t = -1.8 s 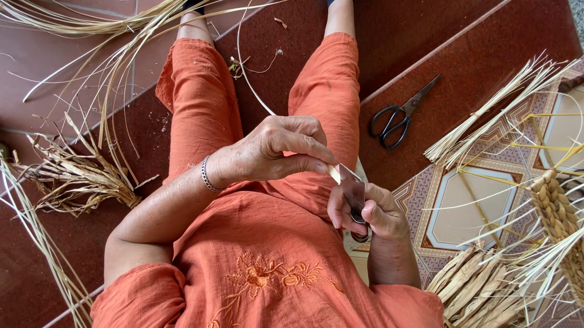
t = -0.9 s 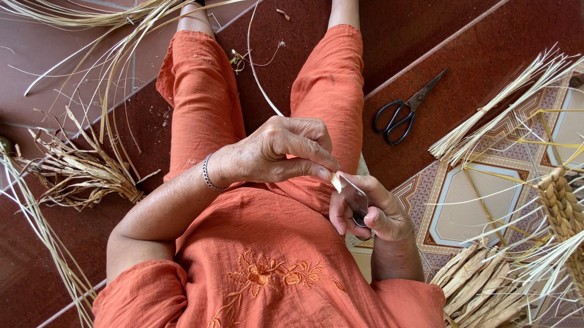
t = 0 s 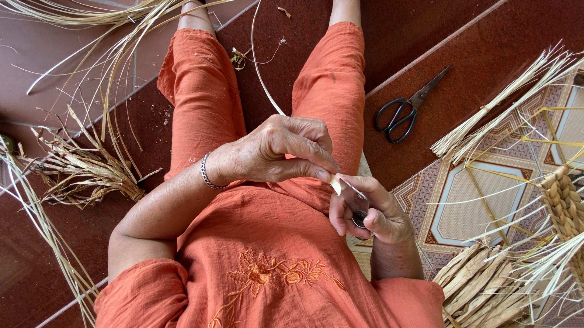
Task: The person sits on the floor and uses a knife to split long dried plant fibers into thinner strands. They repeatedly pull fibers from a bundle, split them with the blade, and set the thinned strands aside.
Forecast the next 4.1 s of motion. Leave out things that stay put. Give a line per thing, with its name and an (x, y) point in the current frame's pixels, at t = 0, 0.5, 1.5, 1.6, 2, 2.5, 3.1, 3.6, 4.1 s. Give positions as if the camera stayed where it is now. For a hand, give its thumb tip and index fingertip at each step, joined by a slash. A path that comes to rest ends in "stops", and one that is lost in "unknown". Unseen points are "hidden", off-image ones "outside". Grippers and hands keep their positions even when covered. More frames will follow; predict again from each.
wooden-handled knife: (357, 208) (357, 206) (372, 209) (377, 213) (381, 212) (379, 212) (371, 203) (370, 190) (378, 200)
long pale fiber strip: (292, 126) (293, 122) (303, 133) (305, 134) (304, 129) (305, 127) (295, 131) (301, 130) (296, 130)
left hand: (323, 184)/(335, 174) (324, 182)/(336, 172) (344, 191)/(361, 165) (340, 182)/(363, 159) (343, 182)/(351, 173) (345, 183)/(348, 176) (345, 179)/(342, 172) (352, 180)/(349, 173) (346, 170)/(341, 172)
right hand: (373, 216)/(343, 178) (371, 215)/(341, 175) (385, 217)/(361, 174) (389, 222)/(362, 180) (404, 219)/(362, 171) (396, 215)/(360, 177) (391, 204)/(355, 170) (386, 194)/(364, 175) (402, 200)/(350, 167)

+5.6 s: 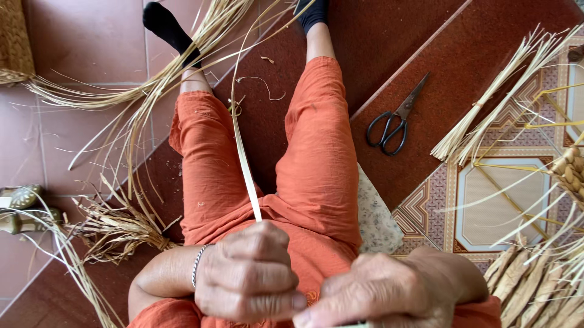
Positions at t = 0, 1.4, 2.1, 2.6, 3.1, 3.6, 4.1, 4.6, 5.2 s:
wooden-handled knife: hidden (467, 165) (504, 193) (353, 313) (344, 276) (349, 253) (395, 184) (415, 170) (485, 184)
long pale fiber strip: (256, 210) (241, 214) (245, 183) (235, 201) (255, 220) (266, 213) (255, 175) (264, 157) (286, 140)
left hand: (286, 307)/(295, 298) (229, 230)/(233, 224) (243, 187)/(249, 164) (237, 202)/(219, 190) (259, 219)/(238, 209) (269, 222)/(222, 214) (247, 164)/(247, 176) (264, 157)/(256, 148) (288, 144)/(284, 133)
right hand: (374, 327)/(320, 317) (506, 138)/(453, 118) (558, 171)/(471, 97) (382, 306)/(330, 227) (367, 279)/(316, 219) (364, 250)/(323, 214) (407, 161)/(369, 150) (438, 140)/(391, 134) (544, 144)/(465, 112)

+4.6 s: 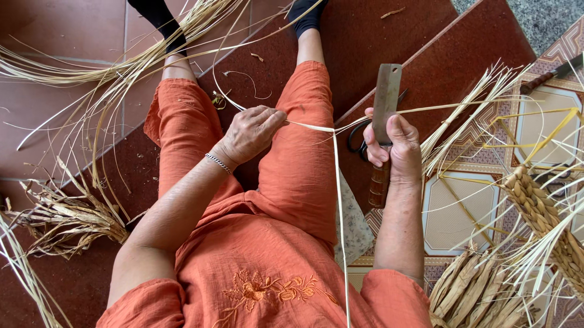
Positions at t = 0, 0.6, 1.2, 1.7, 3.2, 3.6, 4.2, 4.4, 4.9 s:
wooden-handled knife: (383, 135) (418, 139) (457, 174) (488, 173) (420, 139) (397, 139) (287, 138) (267, 177) (286, 197)
long pale fiber strip: (290, 122) (311, 109) (397, 80) (428, 85) outside outside outside outside (196, 123)
left hand: (288, 123)/(285, 116) (311, 113)/(308, 106) (393, 84)/(396, 75) (422, 90)/(414, 96) unknown
right hand: (397, 116)/(371, 113) (443, 117)/(411, 101) (511, 155)/(465, 119) (557, 157)/(491, 120) (439, 101)/(433, 93) (413, 97)/(399, 94) (288, 142)/(294, 110) (268, 174)/(259, 129) (325, 156)/(263, 125)

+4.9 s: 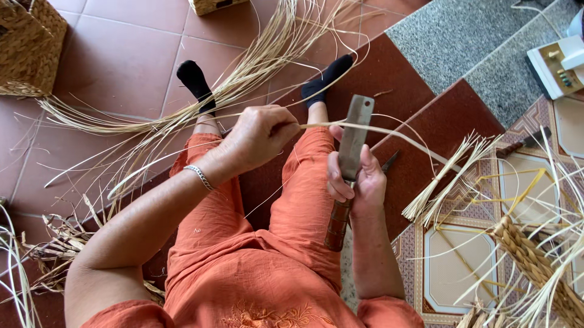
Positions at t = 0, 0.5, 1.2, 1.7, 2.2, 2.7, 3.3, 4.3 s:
wooden-handled knife: (347, 173) (366, 176) (371, 205) (367, 204) (382, 201) (381, 198) (367, 198) hidden
long pale fiber strip: (301, 127) (338, 144) (340, 188) (340, 188) (331, 154) (343, 161) (345, 169) (295, 204)
left hand: (295, 128)/(293, 125) (331, 149)/(336, 139) (336, 191)/(341, 185) (337, 191)/(341, 186) (327, 157)/(329, 153) (338, 165)/(339, 159) (341, 174)/(342, 168) (356, 257)/(371, 237)
right hand: (371, 146)/(336, 130) (388, 162)/(349, 144) (385, 208)/(349, 185) (380, 208)/(349, 186) (402, 192)/(365, 171) (404, 177)/(371, 159) (384, 178)/(352, 166) (418, 302)/(383, 302)

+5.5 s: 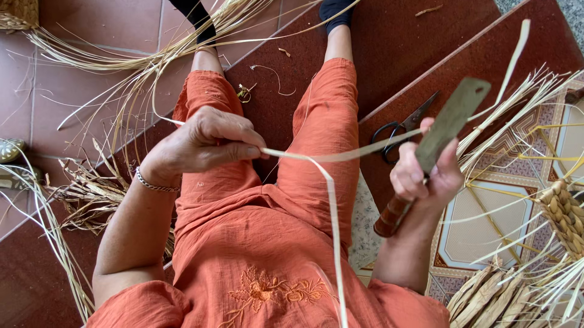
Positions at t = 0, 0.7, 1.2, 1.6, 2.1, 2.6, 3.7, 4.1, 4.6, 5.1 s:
wooden-handled knife: (427, 159) (323, 162) (344, 144) (351, 119) (351, 104) (356, 95) (325, 153) (320, 156) (319, 203) (336, 208)
long pale fiber strip: (265, 150) (294, 130) (257, 107) (261, 97) (254, 92) (253, 73) (293, 121) (294, 126) (283, 184) (172, 198)
left hand: (255, 155)/(263, 153) (292, 137)/(292, 131) (251, 114)/(257, 111) (262, 102)/(266, 96) (252, 93)/(261, 92) (257, 77)/(261, 73) (279, 125)/(293, 112) (279, 129)/(293, 115) (268, 174)/(284, 155) (242, 278)/(258, 255)
right hand: (454, 146)/(422, 127) (341, 141)/(312, 136) (366, 120)/(327, 112) (371, 88)/(341, 82) (366, 63)/(338, 67) (376, 60)/(344, 49) (341, 127)/(299, 116) (338, 133)/(298, 122) (346, 198)/(302, 189) (313, 317)/(269, 310)

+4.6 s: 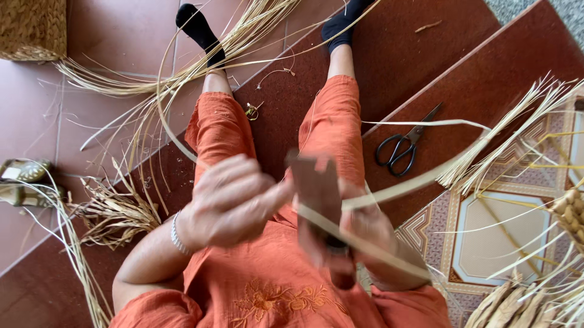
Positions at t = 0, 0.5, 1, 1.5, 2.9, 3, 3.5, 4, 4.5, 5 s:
wooden-handled knife: (326, 219) (341, 223) (359, 229) (386, 189) (394, 106) (393, 104) (406, 90) (380, 183) (378, 197) (361, 193)
long pale fiber strip: (292, 202) (196, 216) (256, 216) (243, 187) (232, 123) (232, 119) (231, 85) (282, 98) (304, 140) (306, 151)
left hand: (279, 194)/(292, 176) (257, 287)/(270, 266) (261, 214)/(271, 204) (240, 190)/(235, 169) (225, 128)/(228, 121) (225, 126)/(228, 119) (229, 94)/(230, 91) (270, 109)/(278, 104) (294, 144)/(303, 139) (302, 154)/(301, 150)
right hand: (350, 215)/(310, 206) (321, 325)/(281, 318) (382, 221)/(329, 234) (415, 173)/(372, 167) (418, 76)/(389, 72) (416, 72)/(388, 70) (428, 64)/(401, 52) (373, 186)/(393, 171) (372, 198)/(393, 181) (384, 173)/(350, 157)

